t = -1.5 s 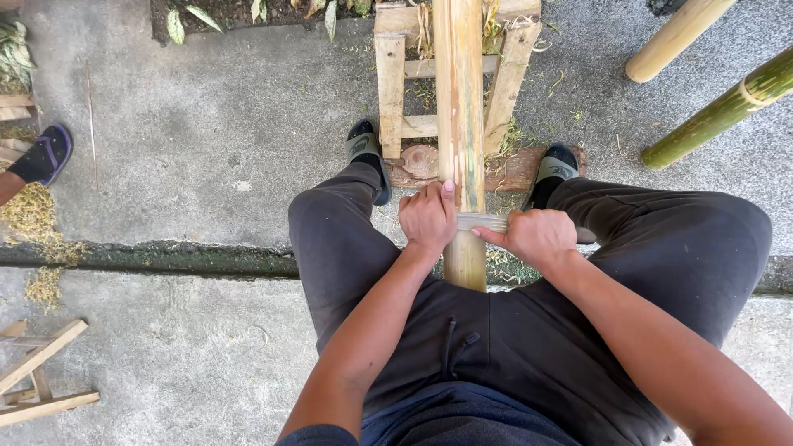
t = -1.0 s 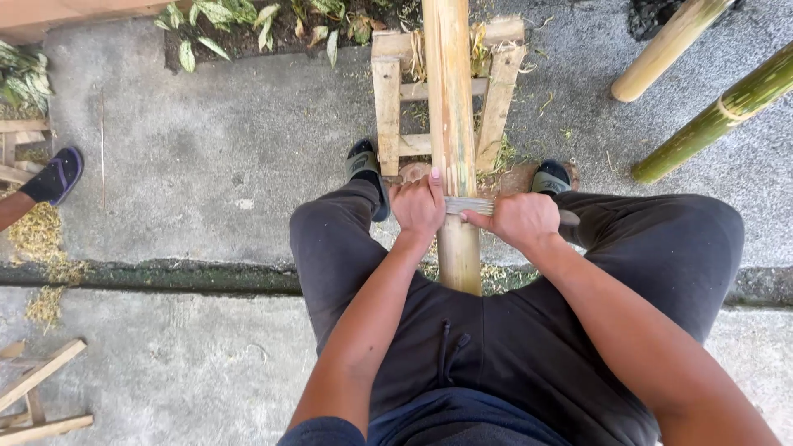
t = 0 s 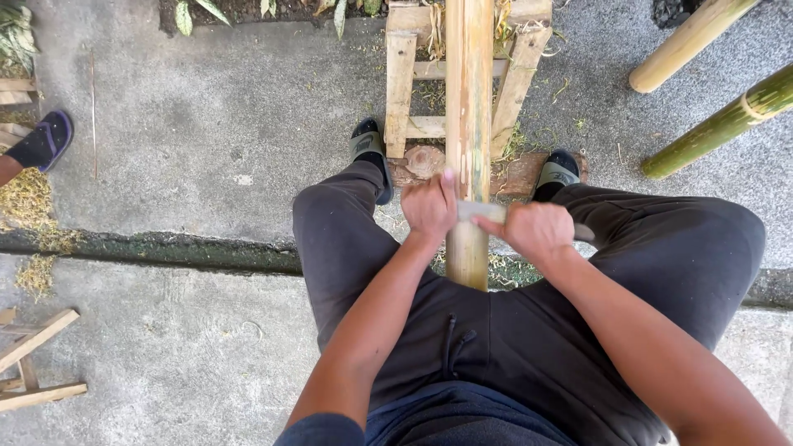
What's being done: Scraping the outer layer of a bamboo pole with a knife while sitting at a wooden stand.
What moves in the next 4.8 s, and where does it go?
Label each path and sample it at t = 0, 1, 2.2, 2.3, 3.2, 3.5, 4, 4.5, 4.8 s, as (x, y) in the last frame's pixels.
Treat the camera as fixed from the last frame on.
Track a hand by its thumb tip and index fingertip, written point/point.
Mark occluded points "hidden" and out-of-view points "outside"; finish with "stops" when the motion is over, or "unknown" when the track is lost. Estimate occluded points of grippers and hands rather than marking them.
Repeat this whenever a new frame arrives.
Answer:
right hand: (477, 222)/(521, 230) (474, 226)/(515, 220) (474, 223)/(521, 228) (479, 236)/(529, 243) (478, 240)/(524, 243) (478, 225)/(527, 230) (477, 226)/(526, 231) (477, 226)/(525, 234) (478, 216)/(527, 217)

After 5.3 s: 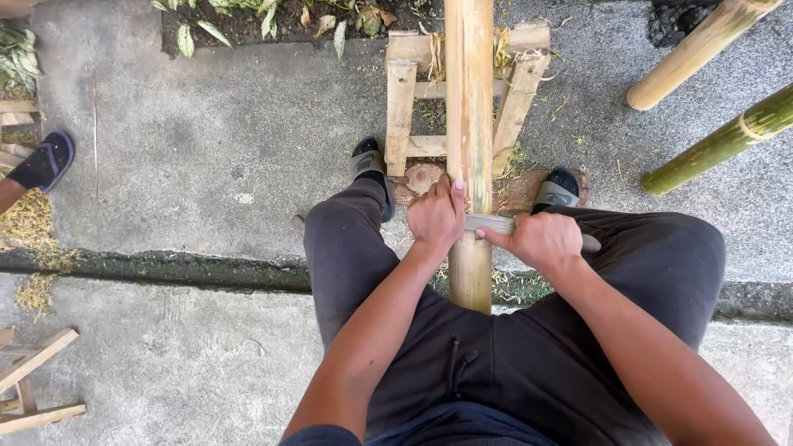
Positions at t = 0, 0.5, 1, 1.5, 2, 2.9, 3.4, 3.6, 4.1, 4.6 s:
knife with dark handle: (507, 227) (506, 219) (505, 194) (504, 158) (502, 94) outside (499, 227) (502, 251) (497, 244) (497, 234)
left hand: (458, 183)/(446, 178) (458, 177)/(444, 163) (453, 152)/(450, 156) (451, 114)/(443, 124) (447, 49)/(442, 60) outside (455, 195)/(441, 187) (457, 222)/(449, 212) (450, 208)/(444, 214) (450, 199)/(443, 201)
right hand: (481, 238)/(528, 240) (482, 231)/(527, 232) (481, 205)/(525, 209) (477, 168)/(526, 176) (473, 104)/(523, 114) (471, 1)/(522, 5) (475, 244)/(517, 237) (472, 264)/(516, 258) stops

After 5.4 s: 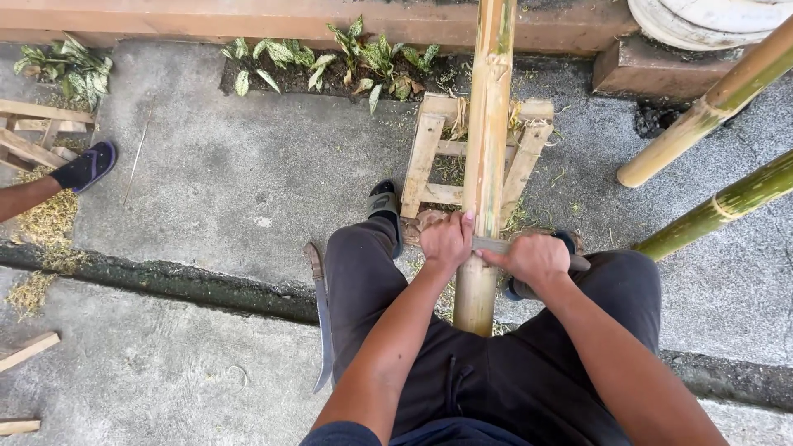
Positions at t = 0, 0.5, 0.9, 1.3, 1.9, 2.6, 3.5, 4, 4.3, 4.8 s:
knife with dark handle: (504, 247) (506, 245) (507, 233) (507, 223) (508, 191) (509, 137) (508, 90) (506, 114) (507, 87) (502, 91)
left hand: (468, 215)/(461, 225) (469, 211)/(462, 224) (471, 200)/(462, 220) (471, 189)/(463, 210) (471, 159)/(464, 182) (472, 107)/(462, 135) (474, 57)/(465, 84) (467, 86)/(460, 108) (468, 57)/(461, 84) (485, 45)/(471, 63)
right hand: (480, 257)/(523, 262) (480, 252)/(524, 258) (480, 241)/(524, 250) (480, 227)/(525, 236) (480, 195)/(526, 206) (480, 139)/(528, 149) (484, 94)/(530, 102) (480, 115)/(530, 127) (480, 91)/(528, 100) (481, 89)/(518, 120)

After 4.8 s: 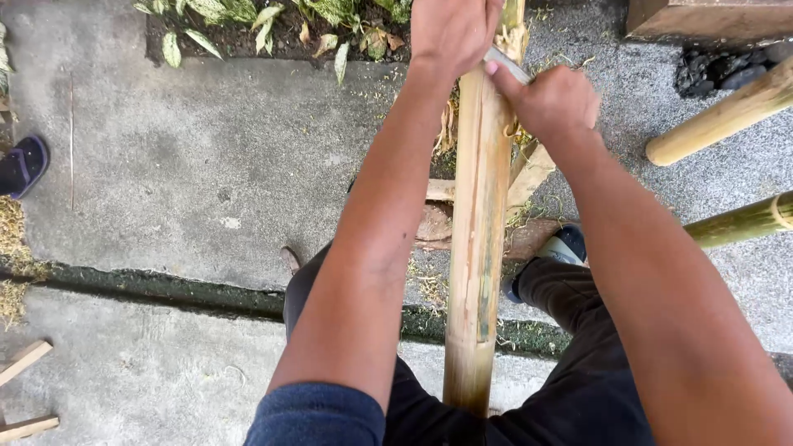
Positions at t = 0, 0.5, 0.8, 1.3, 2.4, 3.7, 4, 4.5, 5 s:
knife with dark handle: (518, 73) (598, 242) (572, 312) (526, 365) (530, 351) (529, 337) (531, 327) (530, 297) (530, 246)
scraped pale bamboo pole: (481, 186) (488, 171) (493, 184) (506, 222) stops
left hand: outside/(473, 20) (504, 292)/(473, 235) (495, 370)/(465, 318) (472, 304)/(462, 297) (474, 305)/(473, 290) (475, 288)/(473, 282) (478, 278)/(475, 279) (476, 243)/(474, 243) (474, 188)/(474, 190)
right hand: (488, 75)/(538, 116) (587, 222)/(594, 268) (579, 318)/(578, 356) (499, 379)/(552, 379) (499, 365)/(553, 371) (499, 350)/(554, 353) (501, 339)/(555, 344) (499, 308)/(555, 314) (496, 258)/(555, 263)

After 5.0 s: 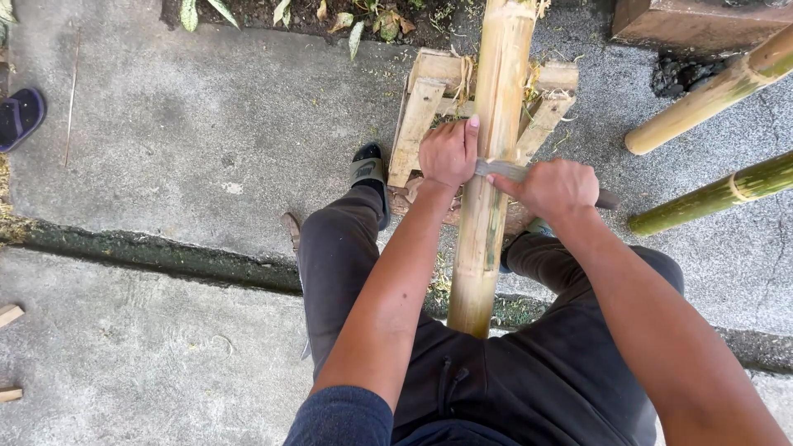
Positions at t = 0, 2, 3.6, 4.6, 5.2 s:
knife with dark handle: (519, 175) (539, 51) (510, 192) (502, 14) (504, 218)
right hand: (490, 183)/(540, 193) (536, 44)/(549, 105) (481, 199)/(531, 207) (491, 21)/(531, 67) (476, 226)/(528, 235)

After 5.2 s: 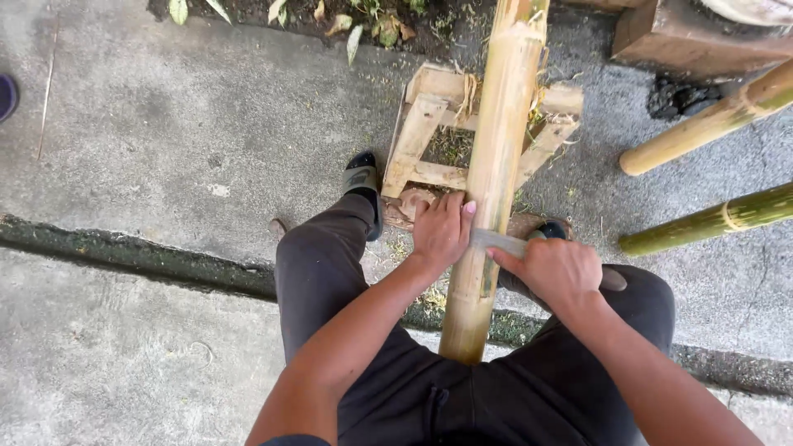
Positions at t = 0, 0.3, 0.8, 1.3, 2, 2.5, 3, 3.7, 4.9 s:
knife with dark handle: (519, 248) (522, 218) (525, 192) (535, 139) (551, 119) (569, 41) (576, 237) (507, 267) (507, 311)
scraped pale bamboo pole: (494, 161) (494, 161) (494, 161) (494, 161) (489, 159) (493, 147) (491, 173) (490, 187) (498, 202)
left hand: (470, 199)/(462, 197) (476, 168)/(468, 165) (479, 145)/(471, 138) (485, 86)/(477, 82) (521, 185)/(468, 144) (516, 193)/(458, 146) (498, 185)/(484, 154) (486, 344)/(470, 330) (476, 272)/(462, 252)
right hand: (492, 255)/(543, 266) (495, 230)/(545, 243) (498, 204)/(548, 215) (504, 143)/(557, 167) (557, 118)/(557, 168) (542, 70)/(605, 84) (559, 224)/(569, 255) (491, 276)/(518, 288) (482, 320)/(518, 323)

